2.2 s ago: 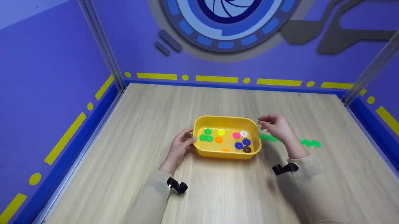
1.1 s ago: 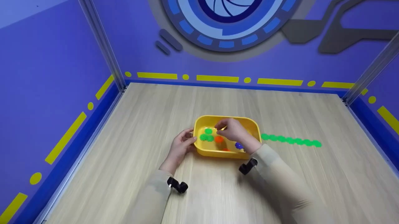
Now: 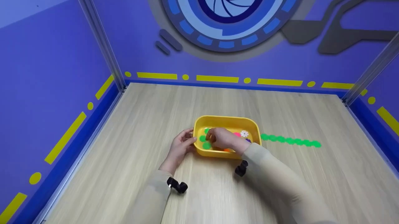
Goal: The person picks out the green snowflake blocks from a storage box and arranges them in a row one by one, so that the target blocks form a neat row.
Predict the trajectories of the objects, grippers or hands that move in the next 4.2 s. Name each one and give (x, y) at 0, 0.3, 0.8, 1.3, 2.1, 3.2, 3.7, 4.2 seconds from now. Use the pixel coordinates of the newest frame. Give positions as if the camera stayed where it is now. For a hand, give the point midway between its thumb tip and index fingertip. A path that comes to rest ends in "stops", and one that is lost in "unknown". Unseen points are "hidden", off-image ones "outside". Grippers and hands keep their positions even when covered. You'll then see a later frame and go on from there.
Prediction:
green snowflake block: (207, 146) (205, 146) (208, 146) (211, 144) (221, 140) (239, 135) (255, 132) (270, 130)
right hand: (212, 144) (208, 147) (210, 147) (211, 147) (223, 142) (241, 137) (257, 134) (272, 132)

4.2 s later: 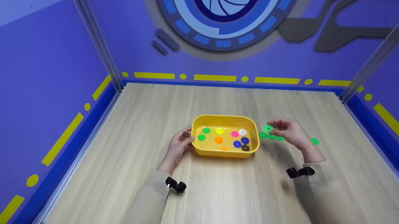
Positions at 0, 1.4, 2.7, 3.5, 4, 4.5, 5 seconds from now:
green snowflake block: (268, 128) (319, 135) (322, 142) stops
right hand: (270, 130) (319, 137) (331, 139) (300, 124) (279, 122) (254, 125) (230, 127)

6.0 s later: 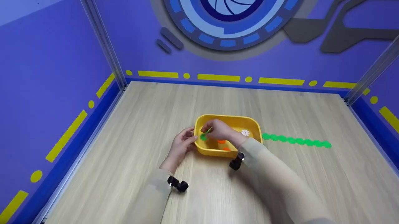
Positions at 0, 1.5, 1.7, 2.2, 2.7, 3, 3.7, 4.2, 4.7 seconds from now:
green snowflake block: (204, 137) (209, 143) (211, 142) (219, 138) (229, 136) (238, 135) (262, 134) (285, 135) (305, 137)
right hand: (207, 137) (211, 143) (213, 142) (222, 139) (231, 137) (240, 136) (265, 136) (287, 135) (308, 137)

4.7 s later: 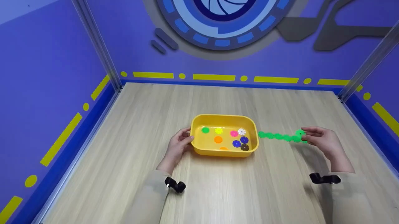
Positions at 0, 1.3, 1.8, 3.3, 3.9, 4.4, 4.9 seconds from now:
green snowflake block: (300, 134) (331, 140) (330, 141) hidden hidden (331, 142) (331, 142)
right hand: (303, 134) (332, 140) (338, 140) (320, 125) (297, 115) (274, 115) (252, 117)

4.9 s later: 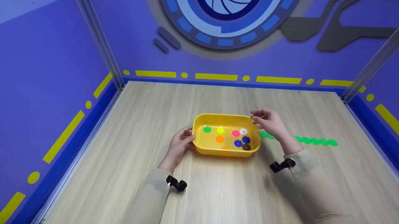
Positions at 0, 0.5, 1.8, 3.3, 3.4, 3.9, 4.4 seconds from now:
green snowflake block: (207, 129) (207, 129) (211, 136) (219, 137) (221, 137) (230, 135) (244, 133)
right hand: (254, 117) (231, 123) (210, 138) (220, 139) (222, 139) (231, 137) (245, 135)

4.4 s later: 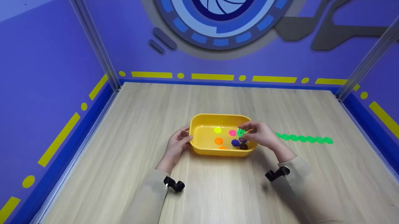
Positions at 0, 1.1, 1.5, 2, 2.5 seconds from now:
green snowflake block: (241, 133) (275, 133) (285, 134) (302, 134) (318, 133)
right hand: (242, 135) (276, 134) (287, 135) (302, 135) (318, 135)

